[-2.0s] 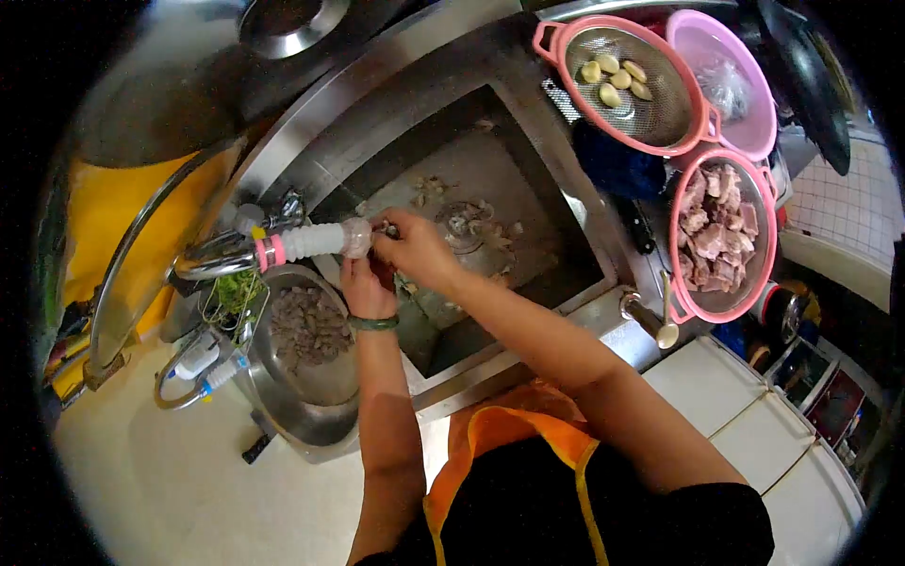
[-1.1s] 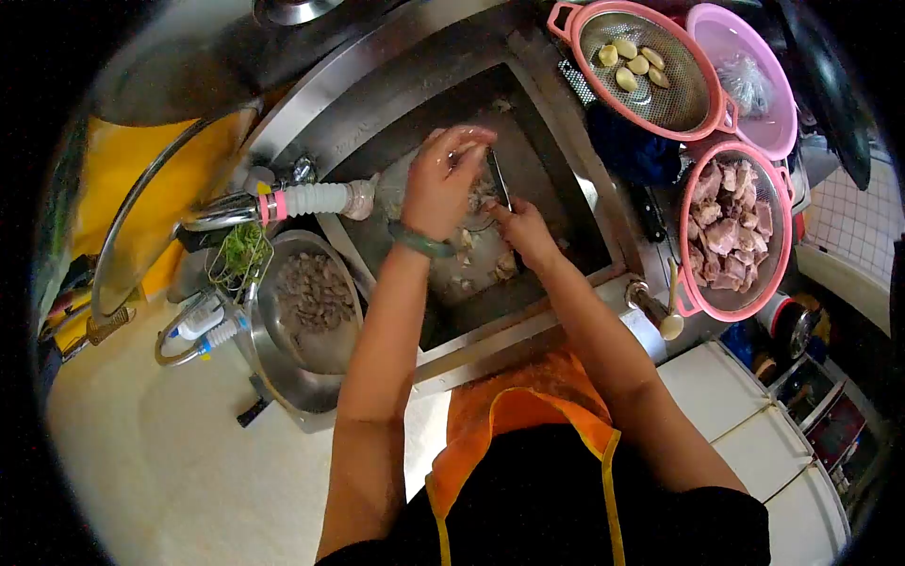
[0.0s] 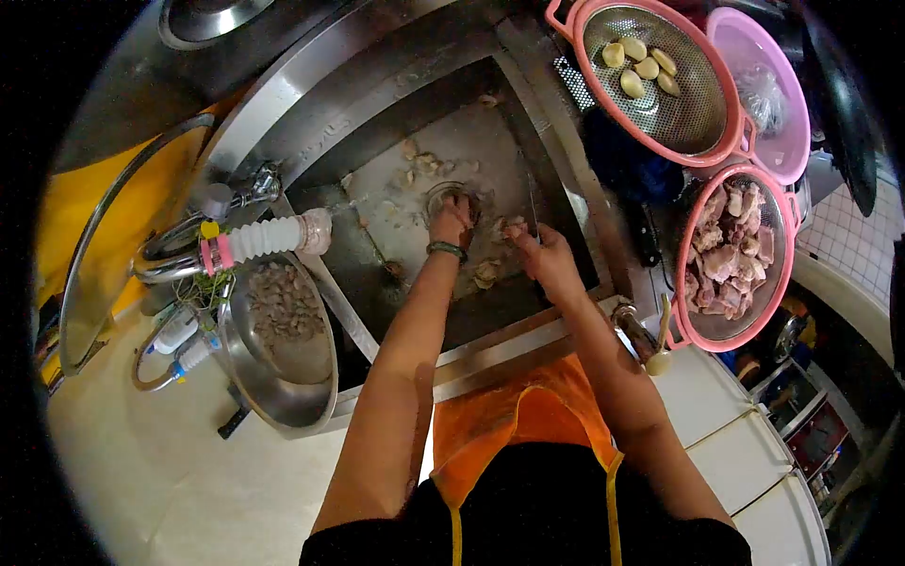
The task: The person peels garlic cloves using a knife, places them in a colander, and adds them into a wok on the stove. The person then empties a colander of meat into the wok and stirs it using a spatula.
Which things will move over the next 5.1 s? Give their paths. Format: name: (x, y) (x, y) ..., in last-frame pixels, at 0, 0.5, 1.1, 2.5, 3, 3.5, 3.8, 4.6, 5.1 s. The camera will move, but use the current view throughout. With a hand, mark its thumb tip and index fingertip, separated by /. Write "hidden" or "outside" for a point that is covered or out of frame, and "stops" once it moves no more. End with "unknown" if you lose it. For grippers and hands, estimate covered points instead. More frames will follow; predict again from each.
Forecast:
small black-handled knife: (534, 219) (521, 206) (513, 209) (408, 251) (421, 239) (405, 242) (412, 243) (402, 263) (404, 255)
garlic clove: hidden (458, 164) (651, 100) stops
garlic clove: (393, 269) (393, 269) (392, 269) (424, 256) (417, 256) (419, 261) (416, 265) (413, 251) (421, 253)
left hand: (465, 209)/(460, 202) (471, 166)/(466, 155) (404, 255)/(396, 257) (419, 267)/(413, 258) (400, 260)/(401, 245) (412, 259)/(420, 253) (422, 267)/(421, 258) (403, 260)/(405, 239) (404, 272)/(406, 252)
right hand: (513, 229)/(514, 233) (508, 234)/(506, 238) (501, 231)/(502, 234) (435, 273)/(430, 254) (442, 249)/(428, 260) (437, 262)/(422, 256) (442, 256)/(430, 250) (429, 281)/(422, 243) (435, 279)/(424, 247)

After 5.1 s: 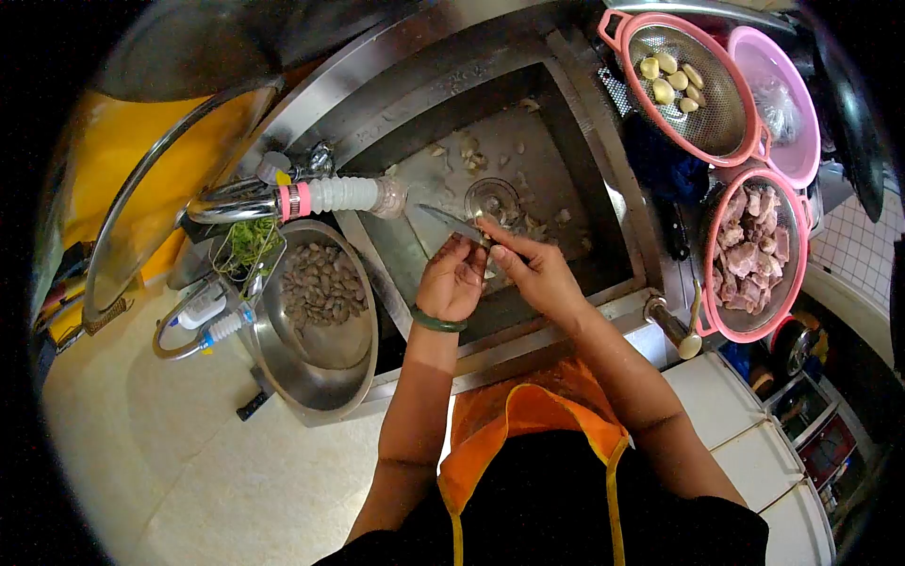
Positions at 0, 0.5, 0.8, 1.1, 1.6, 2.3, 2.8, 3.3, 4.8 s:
small black-handled knife: (465, 231) (462, 243) (478, 219) (475, 247) (468, 245) (472, 232) (478, 209) (464, 220) (473, 189)
garlic clove: (478, 232) (475, 234) (479, 242) (476, 235) (475, 236) (480, 239) (484, 243) (472, 237) (448, 227)
left hand: (459, 250)/(462, 232) (461, 250)/(468, 234) (467, 248)/(474, 236) (459, 254)/(466, 232) (463, 252)/(466, 228) (467, 247)/(467, 230) (470, 248)/(475, 232) (460, 238)/(467, 223) (436, 233)/(444, 212)
right hand: (494, 255)/(484, 224) (494, 260)/(483, 229) (507, 246)/(497, 226) (501, 258)/(492, 226) (497, 264)/(488, 233) (502, 255)/(493, 228) (511, 244)/(494, 232) (500, 247)/(482, 232) (488, 210)/(476, 195)

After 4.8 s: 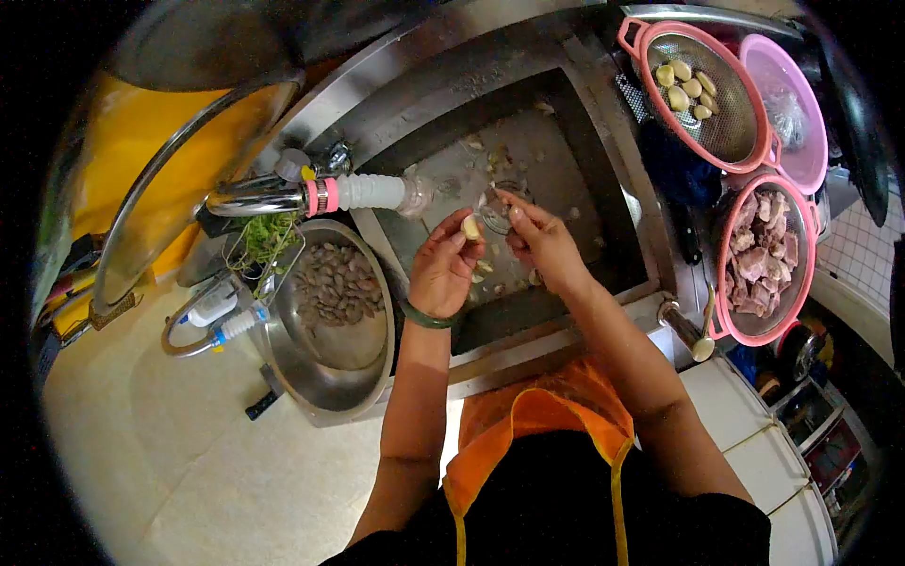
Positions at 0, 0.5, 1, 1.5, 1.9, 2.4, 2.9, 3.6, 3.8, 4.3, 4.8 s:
small black-handled knife: (495, 191) (454, 202) (455, 210) (447, 222) (450, 220) (466, 204) (455, 216) (505, 178) (471, 161) (405, 159) (530, 166)
garlic clove: (470, 228) (437, 208) (446, 209) (443, 211) (448, 212) (456, 221) (463, 218) (468, 230) (445, 205) hidden hidden
left hand: (458, 234)/(466, 213) (427, 211)/(426, 196) (436, 214)/(436, 199) (428, 219)/(433, 209) (434, 222)/(437, 210) (441, 220)/(450, 212) (452, 225)/(452, 217) (460, 234)/(461, 210) (439, 207)/(441, 190) (449, 242)/(451, 232) (542, 270)/(541, 256)
right hand: (510, 212)/(497, 197) (469, 224)/(457, 201) (470, 223)/(453, 204) (471, 238)/(457, 211) (478, 237)/(462, 212) (493, 227)/(478, 212) (488, 233)/(470, 211) (520, 201)/(506, 201) (470, 197)/(474, 217) (409, 204)/(412, 204) (519, 192)/(521, 194)

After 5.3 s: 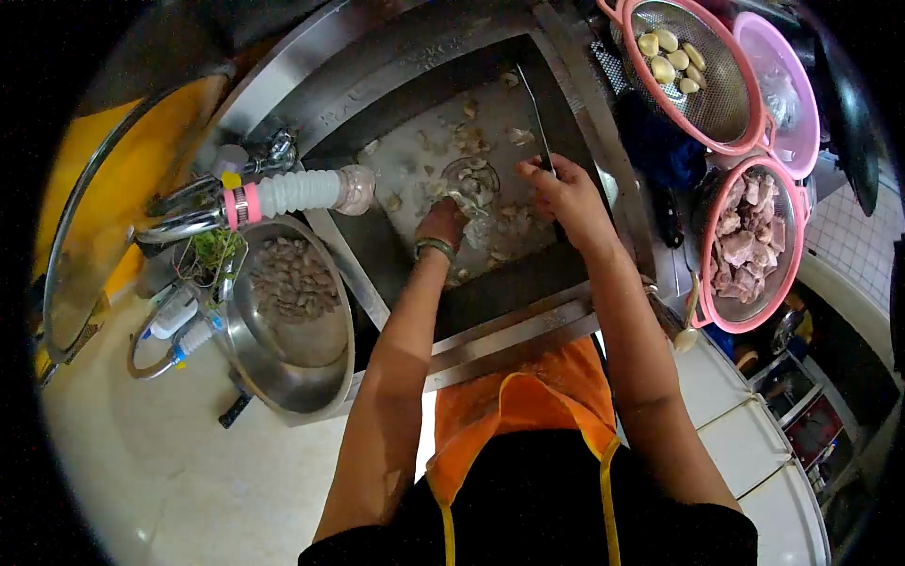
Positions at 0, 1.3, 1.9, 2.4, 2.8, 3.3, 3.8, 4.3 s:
small black-handled knife: (543, 144) (531, 182) (464, 218) (454, 210) (410, 192) (401, 205) (447, 140) (407, 206)
garlic clove: hidden (462, 250) (467, 261) (461, 254) (412, 251) (387, 254) (387, 252) hidden
garlic clove: hidden (482, 214) (467, 211) (460, 206) (406, 205) (392, 214) (388, 218) (404, 198)
left hand: (459, 222)/(452, 208) (457, 213)/(472, 206) (458, 220)/(466, 209) (453, 214)/(460, 205) (400, 207)/(411, 199) (371, 210)/(391, 205) (358, 210)/(393, 198) (401, 203)/(415, 194)
right hand: (524, 167)/(525, 168) (533, 197)/(529, 176) (496, 240)/(492, 198) (485, 236)/(476, 200) (433, 214)/(418, 192) (414, 217)/(395, 207) (462, 168)/(450, 152) (426, 218)/(412, 193)

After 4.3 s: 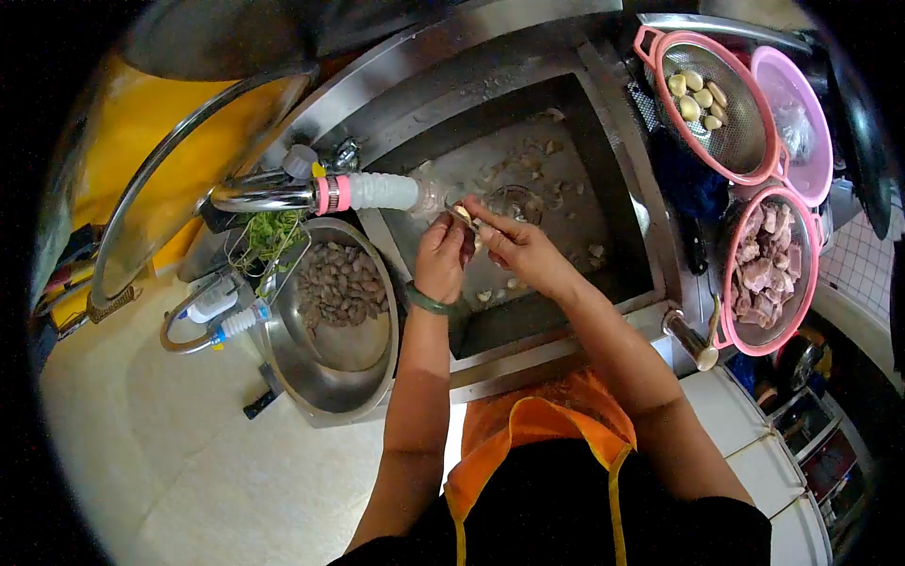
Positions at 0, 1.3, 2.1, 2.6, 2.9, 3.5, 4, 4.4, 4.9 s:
small black-handled knife: (465, 221) (468, 224) (470, 221) (470, 217) (517, 182) (462, 219) (491, 199) (464, 211) (459, 213)
left hand: (458, 218)/(471, 212) (453, 223)/(459, 203) (456, 224)/(463, 202) (451, 221)/(455, 206) (438, 218)/(446, 206) (458, 229)/(448, 210) (463, 221)/(457, 204) (451, 218)/(450, 191) (451, 224)/(449, 198)
right hand: (483, 232)/(470, 210) (486, 237)/(473, 208) (483, 231)/(466, 215) (484, 231)/(468, 218) (522, 209)/(514, 189) (479, 234)/(464, 213) (498, 211)/(487, 197) (483, 228)/(477, 195) (479, 231)/(467, 207)

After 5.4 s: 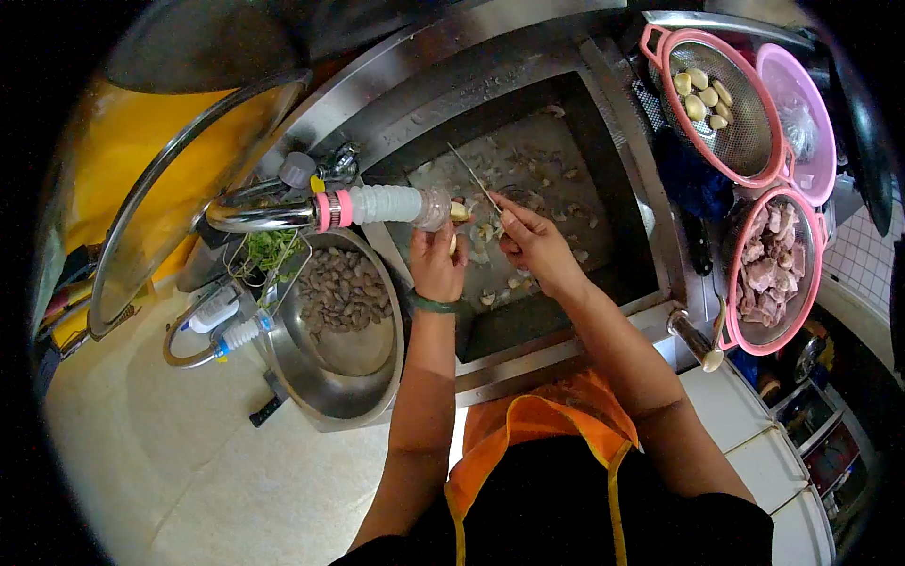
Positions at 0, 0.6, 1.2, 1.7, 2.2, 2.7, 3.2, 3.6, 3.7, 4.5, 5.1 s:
small black-handled knife: (484, 190) (516, 180) (524, 212) (551, 255) (551, 255) (551, 255) (551, 255) (551, 255) (551, 255) (551, 255) hidden
pink-rimmed mesh colander of garlic: (718, 108) (718, 108) (718, 108) (718, 108) (718, 108) (718, 108) (718, 108) (739, 115) (742, 116) (731, 97) (615, 209)
garlic clove: (717, 122) (717, 122) (717, 122) (717, 122) (717, 122) (717, 122) (725, 128) (732, 135) (734, 135) (722, 110) (615, 250)
garlic clove: (452, 246) (448, 235) (445, 225) (449, 226) hidden hidden hidden hidden hidden hidden hidden
left hand: (443, 218)/(443, 197) (426, 210)/(450, 206) (430, 214)/(447, 209) (442, 191)/(441, 166) (456, 205)/(447, 177) (508, 248)/(484, 211) (497, 258)/(489, 231) (447, 228)/(443, 214) (440, 210)/(431, 195) (455, 229)/(446, 214) (564, 270)/(564, 242)
right hand: (502, 215)/(489, 198) (524, 202)/(513, 194) (533, 239)/(543, 221) (509, 217)/(508, 203) (514, 213)/(492, 208) (557, 228)/(555, 224) (710, 122)/(707, 112) (766, 205)/(766, 186) (765, 214)/(769, 196) (736, 193)/(730, 181) (637, 327)/(629, 304)

